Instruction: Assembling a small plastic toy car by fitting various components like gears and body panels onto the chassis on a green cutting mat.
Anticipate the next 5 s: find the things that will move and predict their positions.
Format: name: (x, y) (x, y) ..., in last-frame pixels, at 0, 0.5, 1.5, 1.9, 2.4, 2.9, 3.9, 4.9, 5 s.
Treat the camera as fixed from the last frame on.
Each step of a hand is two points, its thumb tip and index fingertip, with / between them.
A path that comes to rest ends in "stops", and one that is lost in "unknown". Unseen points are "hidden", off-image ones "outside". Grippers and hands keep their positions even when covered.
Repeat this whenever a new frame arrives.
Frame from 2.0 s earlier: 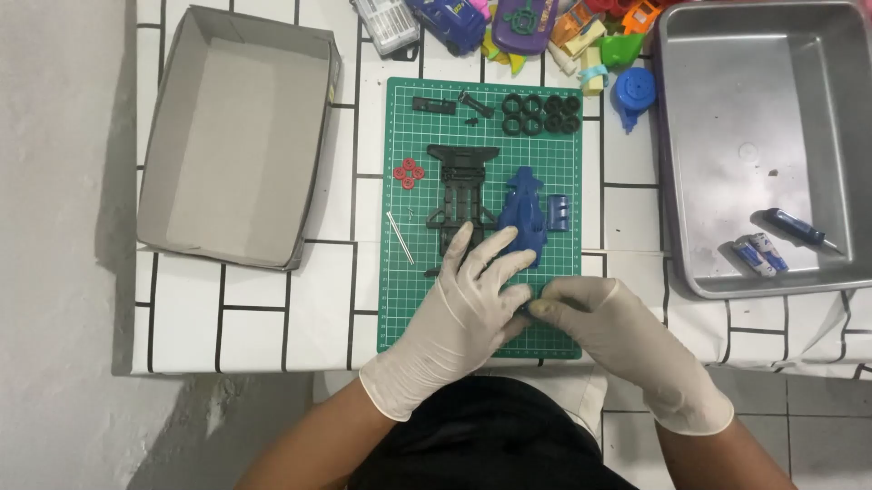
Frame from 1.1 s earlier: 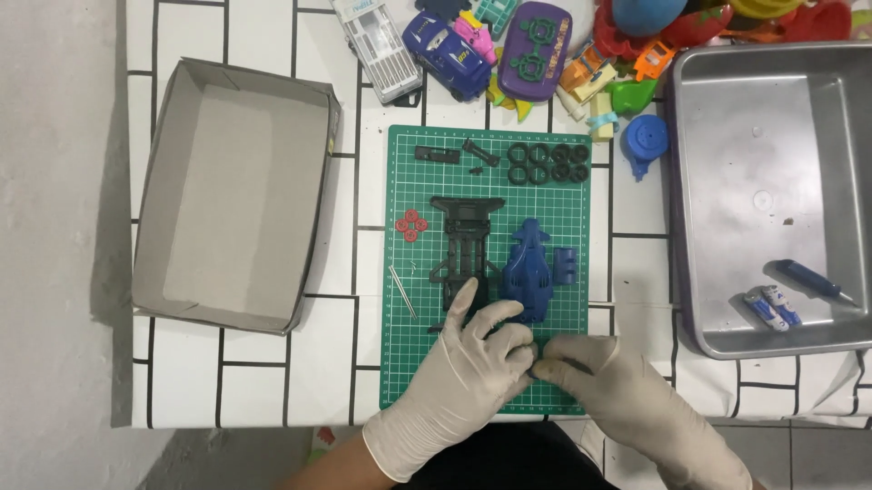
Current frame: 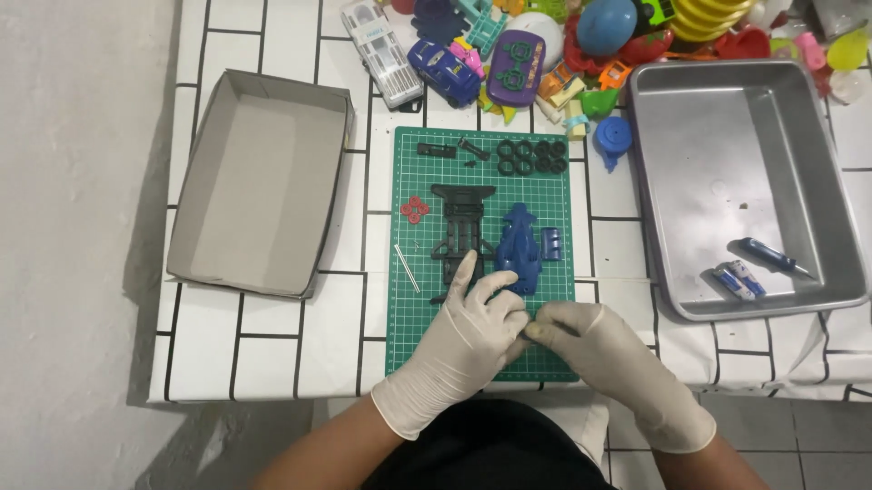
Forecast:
small silver and blue motor: hidden (510, 335) (490, 310) (490, 234) (511, 227) (568, 196) (556, 200) stops
left hand: (530, 331)/(514, 322) (512, 341)/(536, 334) (514, 329)/(508, 312) (507, 257)/(490, 240) (501, 269)/(493, 233) (460, 224)/(466, 198) (448, 204)/(455, 200) (451, 211)/(459, 205) (451, 212)/(459, 206)
right hand: (529, 326)/(547, 354) (537, 368)/(553, 348) (504, 335)/(518, 301) (487, 267)/(495, 209) (502, 239)/(511, 203) (562, 208)/(561, 180) (549, 210)/(553, 187) (497, 322)/(480, 316) (492, 321)/(480, 314)

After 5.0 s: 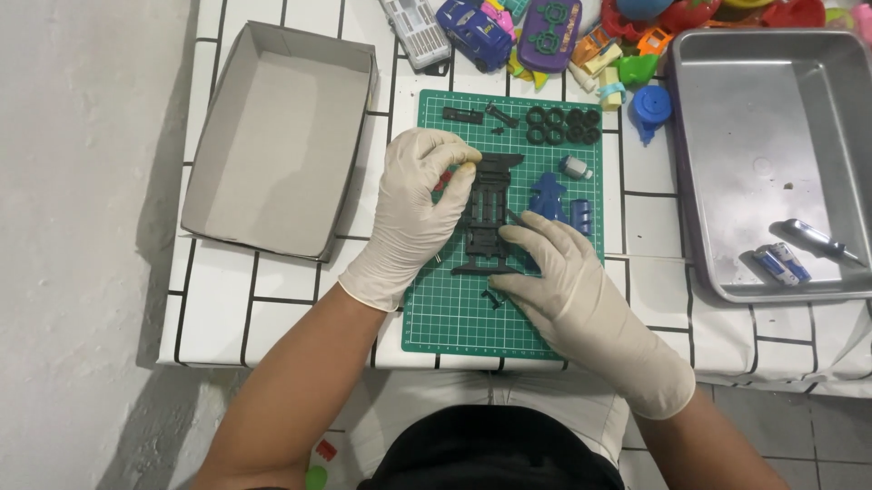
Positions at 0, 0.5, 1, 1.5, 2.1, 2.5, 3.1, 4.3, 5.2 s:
left hand: (470, 163)/(478, 159) (469, 163)/(478, 159) (500, 184)/(502, 170) (506, 180)/(508, 166) (502, 165)/(503, 157) (502, 178)/(504, 163) (479, 180)/(484, 134) (479, 190)/(490, 146) (478, 191)/(490, 149)
right hand: (508, 291)/(496, 283) (510, 284)/(509, 288) (542, 186)/(536, 183) (509, 176)/(508, 169) (506, 184)/(504, 174) (501, 184)/(503, 179) (499, 217)/(498, 215) (485, 231)/(492, 228) (489, 232)/(492, 223)

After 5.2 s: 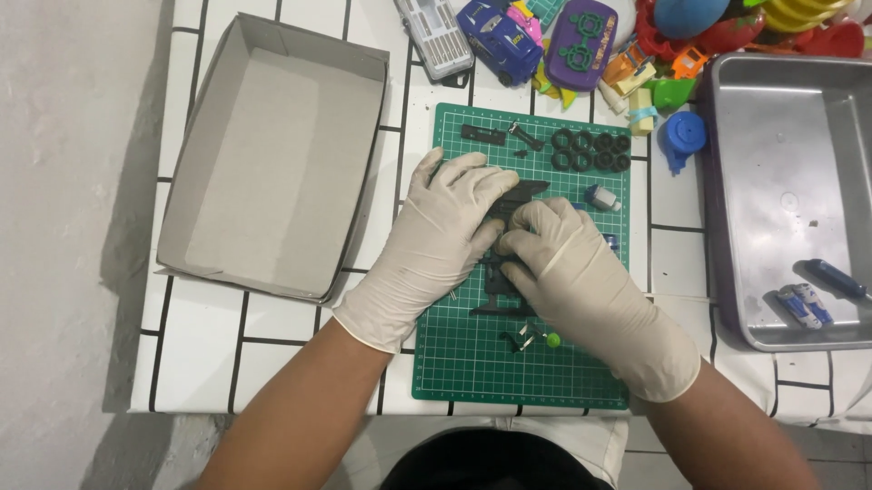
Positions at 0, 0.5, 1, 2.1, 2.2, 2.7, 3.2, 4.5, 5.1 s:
L-shaped metal contact: (523, 331) (523, 331) (523, 331) (523, 331) (523, 331) hidden hidden (518, 232) (512, 239)
black toy car chassis: (503, 248) (508, 246) (508, 247) (510, 248) (512, 249) (514, 251) (512, 255) (539, 257) (539, 257)
left hand: (501, 223)/(516, 177) (495, 222)/(513, 182) (498, 222)/(512, 182) (499, 225)/(512, 185) (498, 224)/(511, 186) (498, 222)/(516, 187) (501, 221)/(514, 190) (534, 221)/(533, 220) (527, 227)/(529, 207)
right hand: (509, 265)/(511, 255) (540, 276)/(517, 261) (542, 295)/(507, 270) (585, 303)/(541, 284) (585, 312)/(555, 295) (537, 353)/(537, 338) (525, 339)/(534, 343) (542, 230)/(549, 219) (515, 237)/(527, 237)

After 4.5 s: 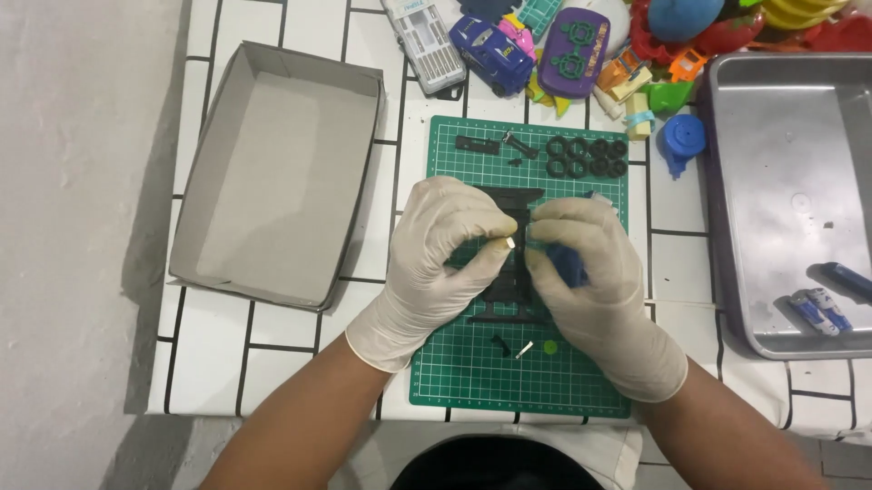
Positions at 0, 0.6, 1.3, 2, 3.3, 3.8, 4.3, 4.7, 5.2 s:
L-shaped metal contact: (510, 242) (507, 250) (516, 246) (524, 263) (531, 262) (532, 260) (531, 270) hidden hidden
left hand: (516, 233)/(515, 232) (513, 238)/(514, 219) (513, 234)/(515, 223) (520, 243)/(526, 236) (530, 257)/(534, 237) (530, 251)/(529, 232) (506, 229)/(521, 194) (497, 245)/(504, 209) (497, 247)/(502, 215)
right hand: (532, 240)/(535, 230) (506, 248)/(515, 248) (521, 240)/(527, 251) (526, 240)/(538, 253) (539, 262)/(544, 263) (539, 249)/(549, 258) (540, 270)/(545, 269) (525, 275)/(527, 276) (524, 268)/(524, 269)

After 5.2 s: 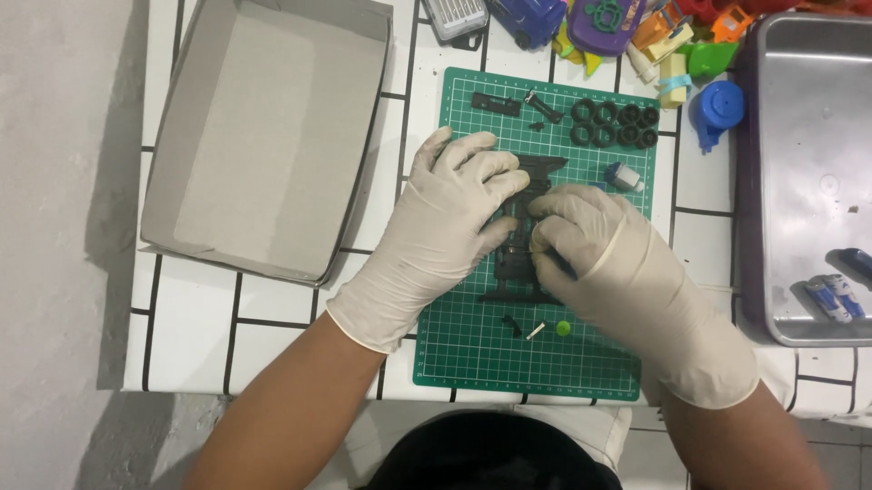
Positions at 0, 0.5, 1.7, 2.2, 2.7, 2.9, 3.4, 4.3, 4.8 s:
straight metal contact strip: (535, 331) (535, 331) (535, 331) (535, 331) (546, 282) (551, 259) (565, 192) (558, 201) (558, 202)
left hand: (513, 221)/(522, 185) (512, 224)/(521, 189) (514, 222)/(522, 184) (518, 220)/(524, 183) (517, 198)/(522, 174) (509, 178)/(514, 161) (557, 224)/(556, 173) (551, 190)/(559, 188) (549, 195)/(569, 193)
right hand: (543, 245)/(545, 247) (542, 250)/(539, 243) (561, 250)/(539, 236) (555, 276)/(538, 274) (535, 334)/(538, 325) (544, 323)/(548, 327) (575, 192)/(575, 182) (560, 206)/(556, 203) (559, 210)/(558, 205)

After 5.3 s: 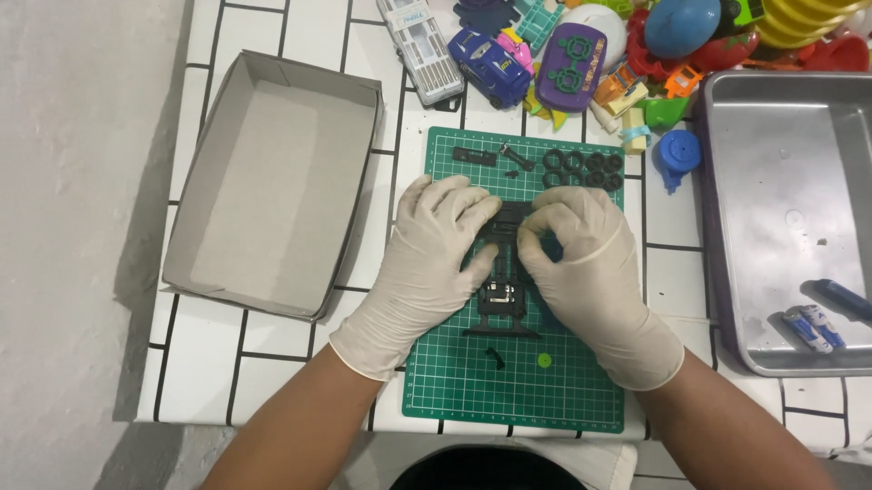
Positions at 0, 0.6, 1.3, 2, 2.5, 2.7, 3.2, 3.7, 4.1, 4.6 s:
tiny black plastic piece: (511, 173) (511, 173) (511, 173) (511, 173) (511, 173) (511, 173) (509, 177) (517, 206) (520, 211) hidden
left hand: (498, 244)/(498, 202) (495, 252)/(492, 218) (498, 252)/(488, 233) (498, 252)/(487, 235) (499, 254)/(488, 231) (498, 253)/(489, 230) (496, 257)/(492, 224) (496, 259)/(496, 210) (500, 259)/(502, 210) (500, 262)/(507, 203)
right hand: (528, 227)/(530, 228) (516, 235)/(523, 243) (514, 240)/(520, 238) (507, 240)/(514, 229) (536, 205)/(526, 177) (537, 183)/(521, 168) (516, 178)/(518, 176) (525, 214)/(516, 192) (530, 219)/(519, 204) (525, 230)/(521, 223)

